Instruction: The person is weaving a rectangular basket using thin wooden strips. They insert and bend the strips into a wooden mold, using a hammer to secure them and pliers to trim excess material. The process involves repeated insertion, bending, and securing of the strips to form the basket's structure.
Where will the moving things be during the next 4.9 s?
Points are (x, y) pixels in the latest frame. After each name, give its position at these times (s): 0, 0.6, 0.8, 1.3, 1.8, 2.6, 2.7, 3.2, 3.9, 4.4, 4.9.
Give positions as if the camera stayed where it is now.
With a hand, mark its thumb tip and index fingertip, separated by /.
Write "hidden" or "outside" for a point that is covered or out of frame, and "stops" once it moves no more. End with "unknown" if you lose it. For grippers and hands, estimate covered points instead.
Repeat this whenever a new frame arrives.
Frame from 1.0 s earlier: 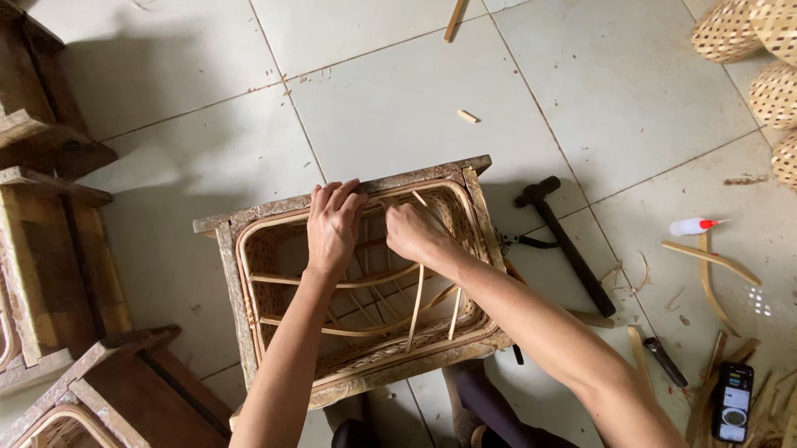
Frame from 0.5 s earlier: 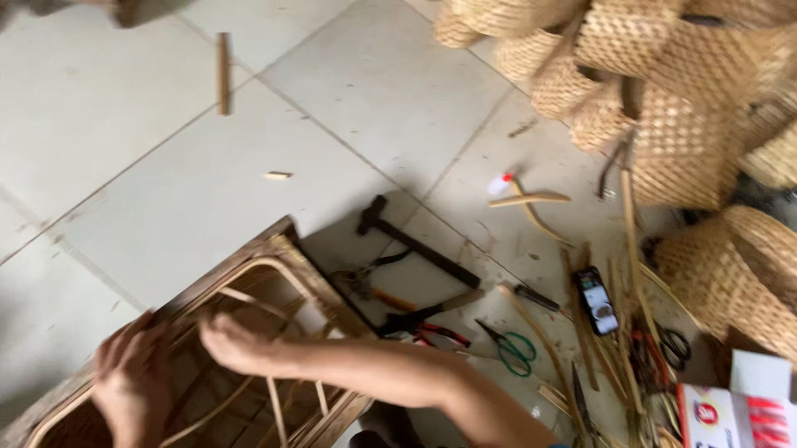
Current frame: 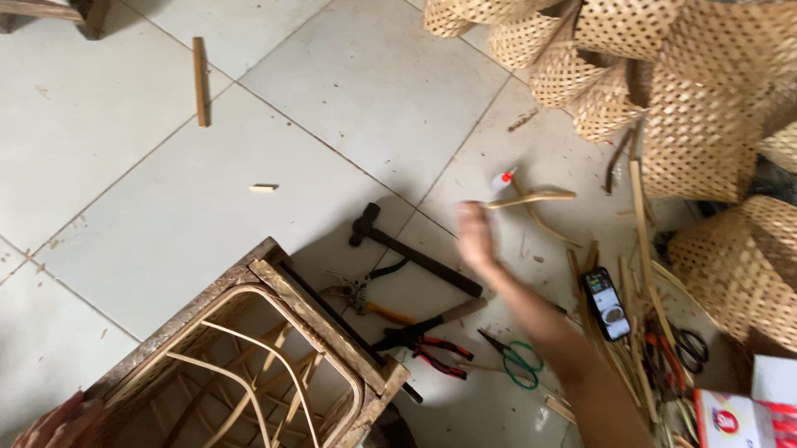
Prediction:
curved bamboo strip: (530, 197) (431, 261) (380, 293) (164, 433) (220, 392) (218, 436) (193, 416) stops
curved bamboo strip: (534, 218) (534, 218) (534, 218) (534, 218) (534, 218) (534, 218) (534, 218) (533, 211) (535, 202) (377, 256) (182, 413)
left hand: (92, 374)/(92, 369) (151, 329)/(149, 323) (87, 399)/(86, 391) (123, 361)/(119, 352) (130, 351)/(128, 343) (130, 383)/(134, 357) (93, 415)/(93, 388) (46, 429)/(48, 424) (51, 421)/(52, 417) outside (80, 377)/(74, 363)
right hand: (462, 213)/(459, 202) (459, 229)/(455, 218) (370, 202)/(359, 204) (142, 321)/(151, 329) (180, 322)/(195, 334) (176, 375)/(185, 369) (215, 350)/(202, 332) (553, 233)/(566, 211) (549, 199)/(556, 197) (336, 177)/(322, 156) (118, 341)/(122, 346)

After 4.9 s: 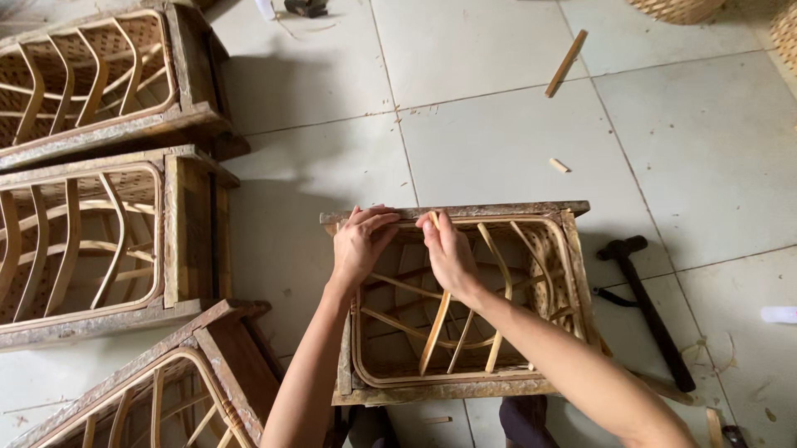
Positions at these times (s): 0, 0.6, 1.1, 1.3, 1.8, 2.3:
curved bamboo strip: (446, 300) (421, 297) (435, 297) (437, 300) (429, 306) (429, 306)
left hand: (394, 226)/(396, 215) (390, 227)/(393, 220) (388, 225)/(393, 219) (389, 225)/(393, 219) (365, 246)/(366, 227) (331, 374)/(306, 342)
right hand: (429, 222)/(422, 226) (404, 222)/(400, 227) (410, 238)/(412, 244) (417, 250)/(418, 247) (407, 250)/(413, 224) (638, 288)/(640, 281)

